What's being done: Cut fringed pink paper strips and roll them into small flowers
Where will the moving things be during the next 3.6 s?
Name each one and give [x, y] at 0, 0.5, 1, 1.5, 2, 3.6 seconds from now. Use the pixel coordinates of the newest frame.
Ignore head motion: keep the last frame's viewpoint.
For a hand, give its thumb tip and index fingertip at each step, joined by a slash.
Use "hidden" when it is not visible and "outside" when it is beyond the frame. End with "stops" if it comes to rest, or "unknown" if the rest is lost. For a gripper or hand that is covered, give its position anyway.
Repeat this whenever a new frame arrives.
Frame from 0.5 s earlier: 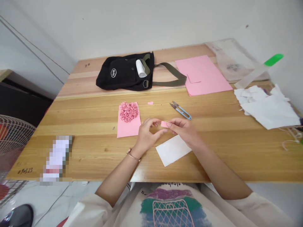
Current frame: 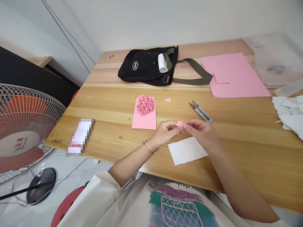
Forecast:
small pink paper strip: [180, 124] [181, 126] [183, 127] [191, 123] [189, 128] [186, 123]
left hand: [185, 128]/[184, 130] [183, 130]/[185, 134] [185, 131]/[185, 135] [185, 135]/[180, 135] [193, 150]/[188, 153] [185, 123]/[185, 126]
right hand: [182, 125]/[183, 126] [180, 126]/[181, 127] [181, 125]/[182, 129] [189, 122]/[191, 123] [188, 127]/[189, 130] [190, 117]/[189, 125]

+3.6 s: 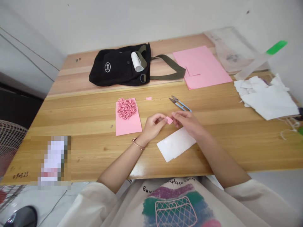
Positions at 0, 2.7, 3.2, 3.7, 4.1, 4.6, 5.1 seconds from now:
right hand: [170, 113]/[172, 121] [157, 133]/[158, 123] [167, 115]/[169, 118] [167, 118]/[168, 121] [167, 116]/[169, 121] [167, 120]/[169, 122] [167, 119]/[169, 121]

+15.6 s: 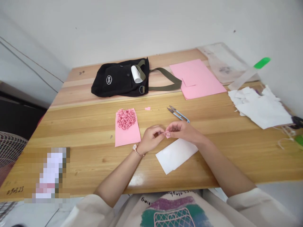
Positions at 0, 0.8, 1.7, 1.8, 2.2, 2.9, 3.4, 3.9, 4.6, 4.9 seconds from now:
left hand: [167, 133]/[166, 138] [166, 133]/[166, 138] [166, 133]/[167, 137] [166, 133]/[167, 137] [167, 134]/[168, 137] [167, 135]/[168, 137] [168, 135]/[167, 137] [167, 133]/[166, 133] [165, 131]/[163, 131] [163, 130]/[163, 131]

